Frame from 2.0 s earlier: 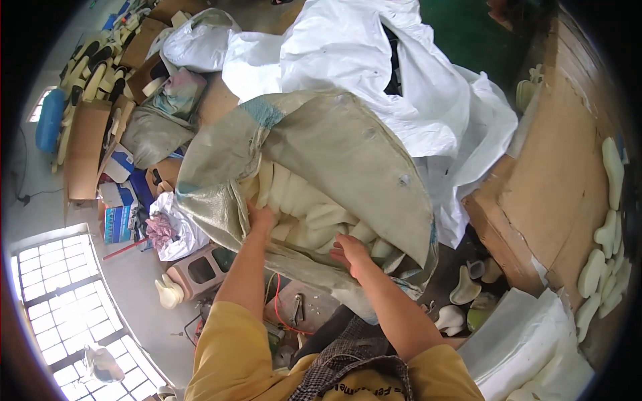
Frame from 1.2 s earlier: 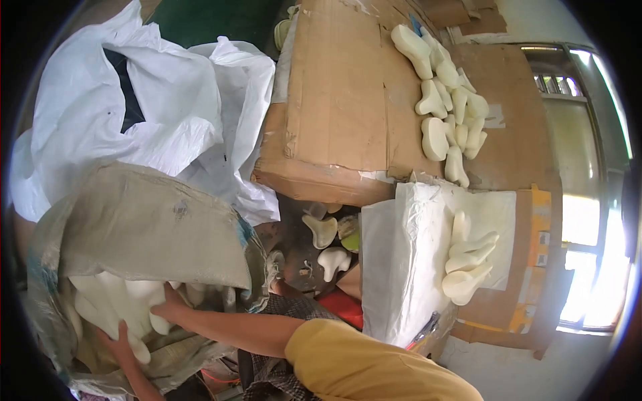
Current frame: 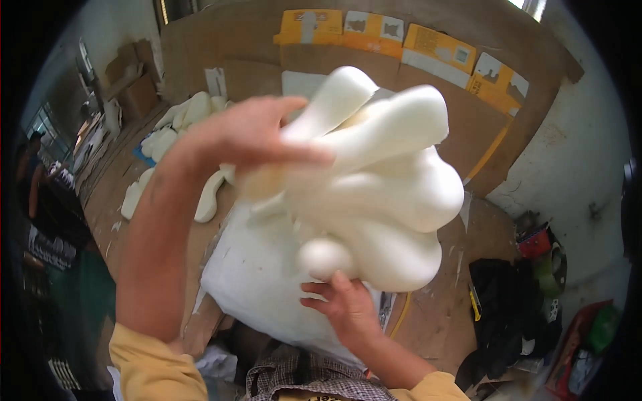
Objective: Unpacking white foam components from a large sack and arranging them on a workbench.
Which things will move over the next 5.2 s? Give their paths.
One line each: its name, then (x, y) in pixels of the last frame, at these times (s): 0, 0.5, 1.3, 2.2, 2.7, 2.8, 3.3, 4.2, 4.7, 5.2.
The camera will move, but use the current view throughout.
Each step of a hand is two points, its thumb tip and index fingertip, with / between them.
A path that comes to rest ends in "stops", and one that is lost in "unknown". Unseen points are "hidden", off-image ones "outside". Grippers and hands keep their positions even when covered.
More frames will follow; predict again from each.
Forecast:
bunch of white foam saddles: (366, 180) (349, 212) (355, 200) stops
white foam saddle: (134, 353) (134, 353) (226, 153) (365, 120) hidden hidden hidden hidden hidden hidden
white foam saddle: hidden (480, 223) (493, 263) (469, 152) hidden hidden hidden hidden hidden hidden
left hand: (318, 152)/(301, 99) (243, 172)/(237, 175) (224, 160)/(222, 160) (326, 141)/(327, 118) (217, 283)/(212, 276) (188, 340)/(184, 337) outside outside outside outside
right hand: (338, 270)/(331, 260) (398, 221)/(402, 207) (508, 285)/(504, 292) (469, 185)/(465, 164) (320, 220)/(318, 205) (273, 274)/(262, 264) outside outside outside/(250, 395) outside

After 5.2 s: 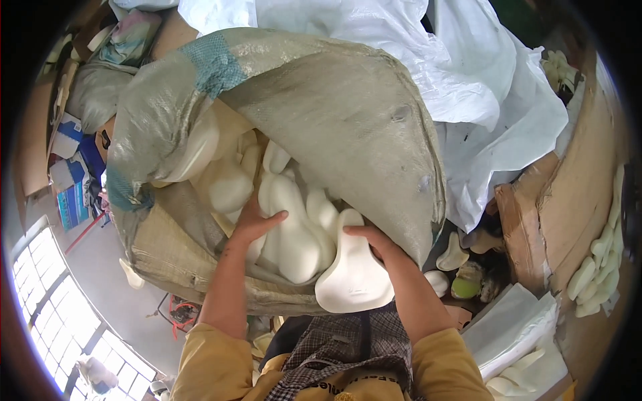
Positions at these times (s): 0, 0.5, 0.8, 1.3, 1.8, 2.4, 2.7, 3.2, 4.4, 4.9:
bunch of white foam saddles: (316, 246) (266, 239) (362, 257) outside outside (521, 390) stops
bunch of white foam saddles: hidden hidden hidden hidden hidden hidden hidden (312, 162) (311, 177) (318, 177)
left hand: (286, 214)/(269, 188) (199, 278)/(163, 233) (181, 267)/(137, 181) (541, 397)/(553, 383) (545, 342)/(555, 329) (572, 331)/(574, 317) (479, 219)/(484, 205) (248, 183)/(226, 157) (246, 162)/(248, 160) (275, 138)/(250, 120)
right hand: (347, 233)/(348, 208) (264, 323)/(247, 304) outside outside outside outside (476, 363)/(487, 353) (351, 192)/(386, 167) (361, 213)/(404, 185) (360, 213)/(404, 184)

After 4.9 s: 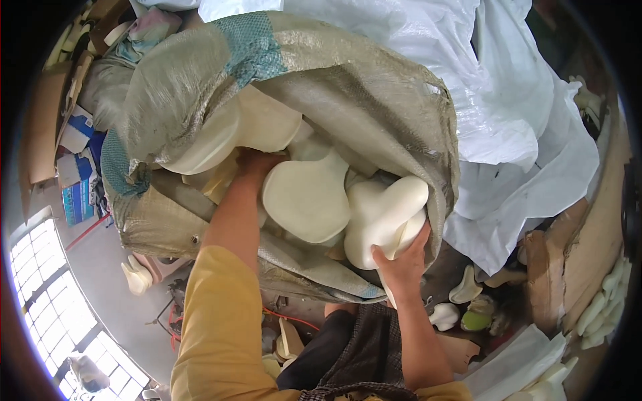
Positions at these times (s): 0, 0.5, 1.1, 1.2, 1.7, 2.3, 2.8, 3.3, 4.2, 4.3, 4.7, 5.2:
bunch of white foam saddles: (336, 206) (324, 220) (334, 266) (347, 279) hidden hidden outside outside outside outside hidden hidden
white foam saddle: hidden hidden hidden hidden hidden hidden hidden hidden (556, 390) (556, 390) (551, 362) hidden
left hand: (290, 157)/(263, 134) (308, 206)/(292, 184) (312, 311)/(278, 296) (314, 355)/(273, 347) unknown
right hand: (380, 249)/(431, 220) (368, 256)/(417, 224) (390, 327)/(462, 294) (403, 352)/(485, 318) unknown

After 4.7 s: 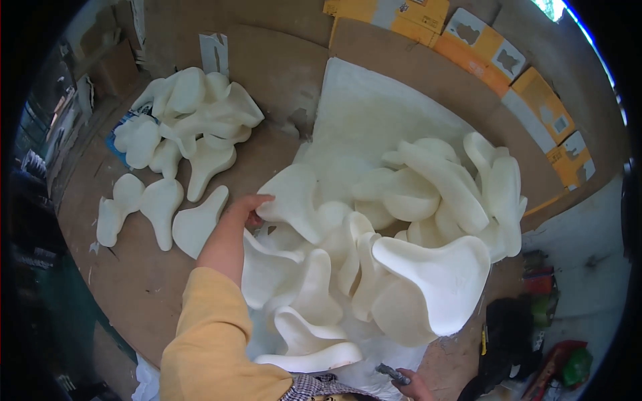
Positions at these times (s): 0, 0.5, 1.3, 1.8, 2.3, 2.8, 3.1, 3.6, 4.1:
metal spray gun: (394, 375) (410, 392) outside outside outside outside outside outside outside
white foam saddle: (292, 198) (250, 168) (317, 367) (135, 360) (135, 360) hidden hidden hidden hidden
white foam saddle: (313, 358) (313, 358) (313, 358) (308, 346) (318, 335) (117, 226) (125, 304) stops
white foam saddle: (306, 331) (306, 331) (306, 331) (306, 331) (306, 331) (306, 331) (306, 324) (120, 150) (136, 216)
left hand: (269, 199)/(262, 204) (214, 174)/(200, 160) (268, 313)/(242, 280) (305, 369)/(291, 361) (298, 354)/(293, 346) (252, 346)/(243, 324) (286, 335)/(273, 313) (267, 301)/(256, 272) (242, 279)/(245, 265)
right hand: (393, 382)/(399, 369) outside/(409, 378) outside outside outside outside outside outside outside

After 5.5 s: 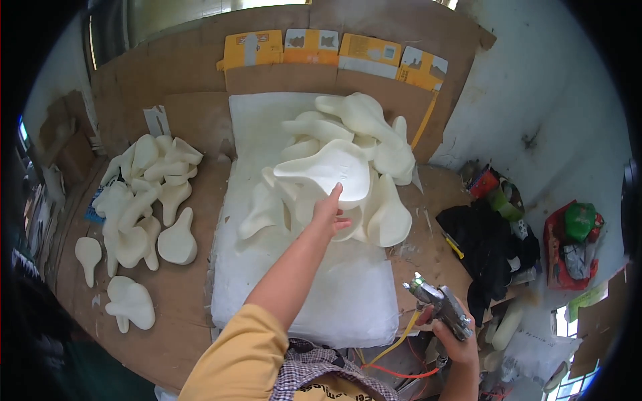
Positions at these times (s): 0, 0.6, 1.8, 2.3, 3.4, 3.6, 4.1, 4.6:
metal spray gun: (441, 305) (459, 284) (433, 303) (416, 303) (383, 285) (380, 272) (353, 268) (336, 260)
white foam saddle: (333, 171) (296, 206) hidden hidden hidden hidden hidden hidden
white foam saddle: (324, 220) (324, 220) (130, 157) (145, 205) hidden hidden hidden hidden
white foam saddle: hidden hidden (291, 209) (294, 221) hidden hidden hidden hidden
white foam saddle: hidden hidden (266, 185) (266, 185) (275, 210) (185, 159) (183, 155) hidden
left hand: (336, 192)/(331, 200) (271, 231)/(268, 219) (291, 226)/(281, 218) (279, 241)/(272, 223) (258, 233)/(251, 219) (215, 202)/(213, 200) (249, 212)/(242, 202) (252, 242)/(245, 226)
right hand: (433, 327)/(438, 292) (459, 310)/(457, 272) (432, 322)/(436, 293) (415, 320)/(415, 293) (381, 304)/(379, 276) (375, 294)/(379, 261) (344, 289)/(349, 258) (326, 281)/(333, 247)

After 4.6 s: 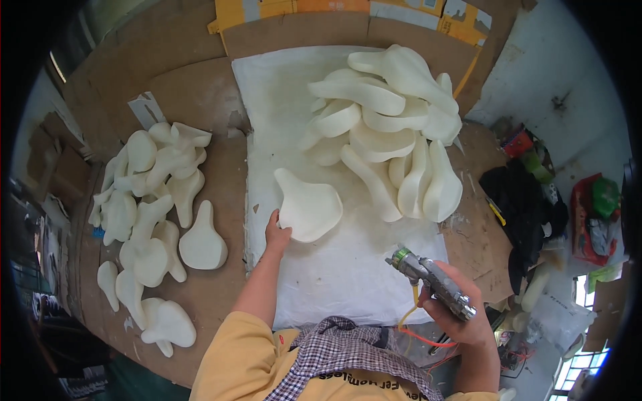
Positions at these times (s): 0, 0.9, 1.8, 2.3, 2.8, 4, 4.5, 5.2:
metal spray gun: (433, 282) (536, 282) (524, 245) (543, 218) (548, 250) (546, 277) (516, 265) (534, 231)
white foam saddle: (414, 182) (440, 175) outside outside hidden hidden hidden hidden
white foam saddle: (403, 72) (403, 72) (403, 72) (438, 94) (426, 186) hidden hidden hidden
white foam saddle: hidden hidden (433, 185) (433, 185) hidden (421, 177) (392, 156) (126, 133)
left hand: (289, 229)/(277, 210) (414, 189)/(406, 177) (372, 100)/(364, 65) (402, 77)/(401, 51) (413, 181)/(408, 189) (414, 183)/(396, 173) (364, 169)/(360, 154) (347, 134)/(326, 115)
right hand: (425, 308)/(429, 266) (533, 294)/(533, 273) (526, 256)/(518, 237) (545, 232)/(537, 209) (548, 267)/(544, 241) (546, 291)/(541, 268) (514, 279)/(510, 256) (533, 256)/(532, 221)

